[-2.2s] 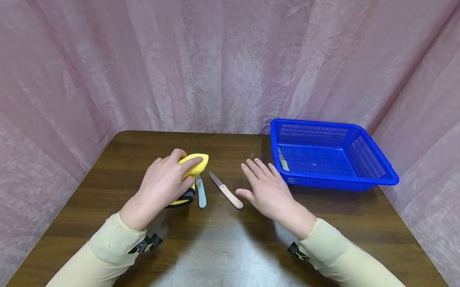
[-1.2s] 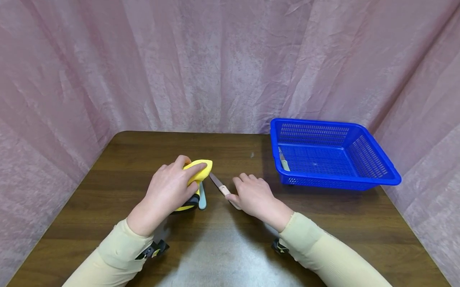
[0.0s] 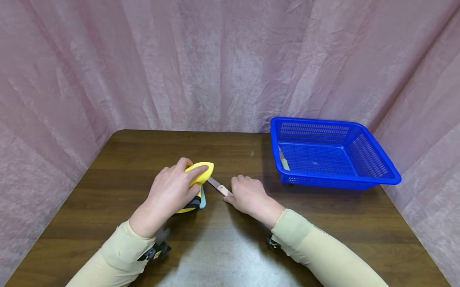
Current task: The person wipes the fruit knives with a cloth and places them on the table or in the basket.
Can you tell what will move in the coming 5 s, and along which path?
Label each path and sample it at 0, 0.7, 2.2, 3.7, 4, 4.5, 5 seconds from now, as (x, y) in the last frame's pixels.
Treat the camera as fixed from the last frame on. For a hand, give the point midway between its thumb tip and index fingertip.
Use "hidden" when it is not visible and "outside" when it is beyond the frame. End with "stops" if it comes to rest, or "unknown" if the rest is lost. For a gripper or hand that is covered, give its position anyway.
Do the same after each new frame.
yellow cloth with black trim: (198, 176) (197, 175) (213, 164) (222, 172) (222, 172) (218, 170) (214, 168)
cream-handled fruit knife: (224, 191) (225, 188) (240, 169) (244, 166) stops
left hand: (199, 176) (198, 174) (213, 161) (221, 169) (220, 169) (217, 167) (213, 165)
right hand: (228, 195) (231, 192) (244, 174) (248, 172) stops

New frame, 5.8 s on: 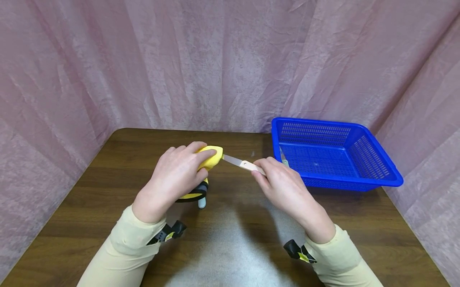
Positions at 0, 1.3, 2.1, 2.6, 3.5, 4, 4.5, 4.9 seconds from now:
yellow cloth with black trim: (207, 163) (223, 172) (224, 175) (221, 173) (213, 168) (210, 166) (206, 163) (205, 162)
left hand: (206, 160) (223, 169) (223, 172) (221, 169) (212, 166) (210, 163) (206, 161) (205, 159)

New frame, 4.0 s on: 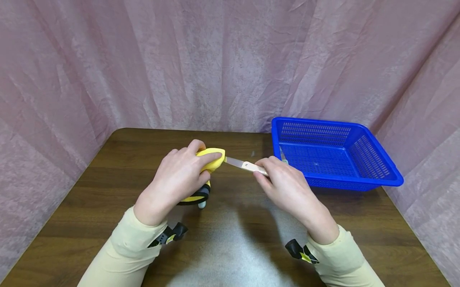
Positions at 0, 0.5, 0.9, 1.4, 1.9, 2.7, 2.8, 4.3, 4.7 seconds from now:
yellow cloth with black trim: (210, 166) (206, 163) (205, 162) (205, 160) (206, 159) (207, 160) (207, 160) (226, 173) (227, 175)
left hand: (210, 163) (206, 161) (205, 159) (205, 156) (206, 156) (207, 156) (208, 157) (226, 169) (226, 171)

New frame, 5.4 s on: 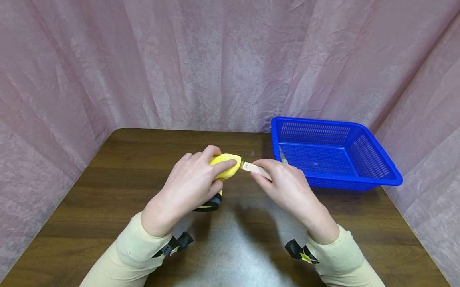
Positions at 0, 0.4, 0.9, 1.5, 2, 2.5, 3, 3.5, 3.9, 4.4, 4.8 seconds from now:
yellow cloth with black trim: (224, 172) (221, 170) (216, 167) (212, 165) (206, 162) (206, 160) (220, 167) (225, 172) (225, 172) (223, 171) (219, 169)
left hand: (222, 170) (220, 167) (215, 165) (212, 161) (207, 159) (206, 158) (220, 164) (225, 168) (225, 168) (222, 167) (219, 166)

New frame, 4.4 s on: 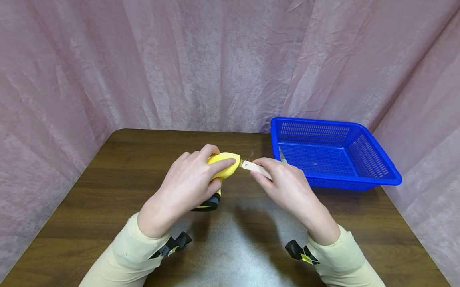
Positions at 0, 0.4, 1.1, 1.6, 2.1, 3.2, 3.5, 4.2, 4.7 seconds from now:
yellow cloth with black trim: (222, 171) (219, 169) (214, 166) (209, 164) (207, 162) (207, 160) (209, 159) (210, 163) (210, 163)
cream-handled fruit knife: (247, 165) (247, 164) (248, 164) (248, 164) (249, 164) (258, 156) (264, 151) (284, 148) (297, 146)
left hand: (221, 168) (218, 166) (214, 163) (210, 161) (207, 159) (207, 157) (209, 156) (209, 159) (209, 160)
right hand: (249, 169) (248, 169) (249, 168) (249, 167) (250, 167) (262, 160) (268, 156) (290, 156) (301, 150)

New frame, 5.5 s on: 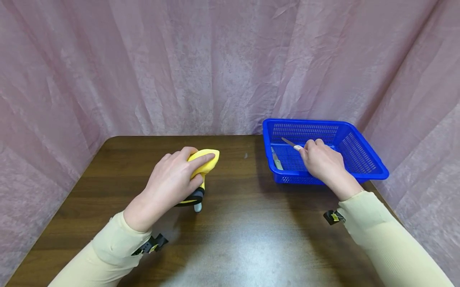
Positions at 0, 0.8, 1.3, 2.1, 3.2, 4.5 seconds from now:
yellow cloth with black trim: (203, 167) (202, 168) (202, 169) (200, 168) (196, 170) (183, 170)
cream-handled fruit knife: (298, 148) (292, 149) (291, 153) (287, 158) (286, 161) hidden
left hand: (202, 164) (201, 164) (201, 165) (199, 164) (195, 166) (184, 166)
right hand: (301, 152) (295, 156) (292, 160) (289, 164) (287, 166) (274, 142)

